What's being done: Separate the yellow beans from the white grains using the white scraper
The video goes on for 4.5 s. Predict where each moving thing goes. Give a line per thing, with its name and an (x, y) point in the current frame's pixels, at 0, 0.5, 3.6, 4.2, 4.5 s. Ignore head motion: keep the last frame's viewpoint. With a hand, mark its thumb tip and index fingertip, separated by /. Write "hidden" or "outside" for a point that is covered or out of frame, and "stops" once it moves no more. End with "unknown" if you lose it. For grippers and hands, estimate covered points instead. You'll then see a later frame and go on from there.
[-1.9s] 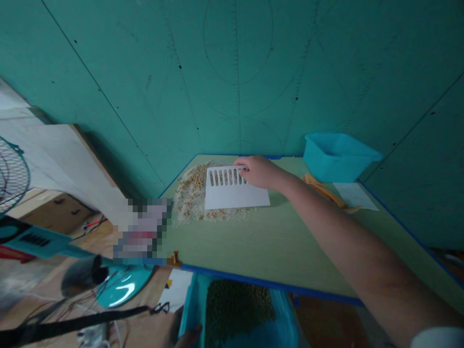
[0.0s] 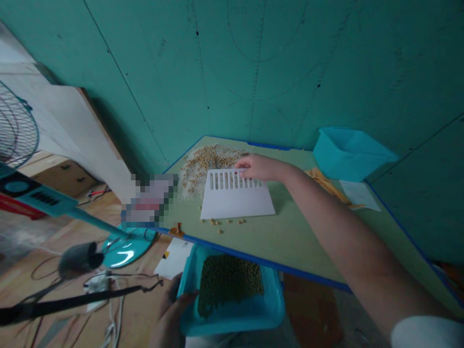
white slotted scraper: (236, 195) (236, 200) (237, 203) (232, 210) (233, 223)
blue tub holding green and yellow beans: (230, 290) (229, 291) hidden (209, 288) (207, 291)
small batch of yellow beans: (223, 222) (222, 226) (214, 230) (216, 236) (213, 251)
right hand: (242, 177)/(235, 178) (243, 181)/(239, 182) (246, 180)/(244, 183) (242, 186)/(238, 189) (240, 197)/(238, 200)

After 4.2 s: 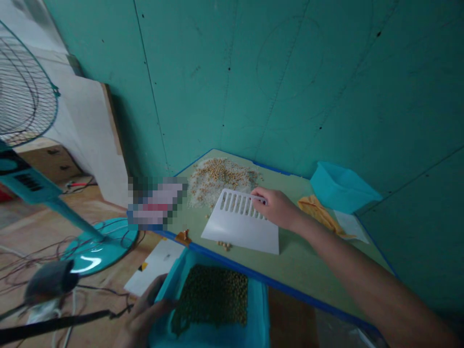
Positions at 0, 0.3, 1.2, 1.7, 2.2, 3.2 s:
white slotted scraper: (243, 222) (243, 235) (254, 218) (252, 230) (256, 234) (247, 241)
blue tub holding green and yellow beans: (212, 302) (211, 304) (211, 307) (211, 308) (213, 308) (220, 307)
small batch of yellow beans: (225, 246) (222, 261) hidden hidden hidden hidden
left hand: (178, 296)/(173, 275) (180, 296)/(177, 274) (179, 295)/(178, 273) (181, 295)/(179, 273) (181, 296)/(181, 273) (186, 298)/(185, 269)
right hand: (255, 201)/(250, 203) (254, 210)/(250, 214) (261, 194)/(259, 197) (258, 203)/(256, 206) (259, 204)/(261, 210) (256, 217)/(257, 221)

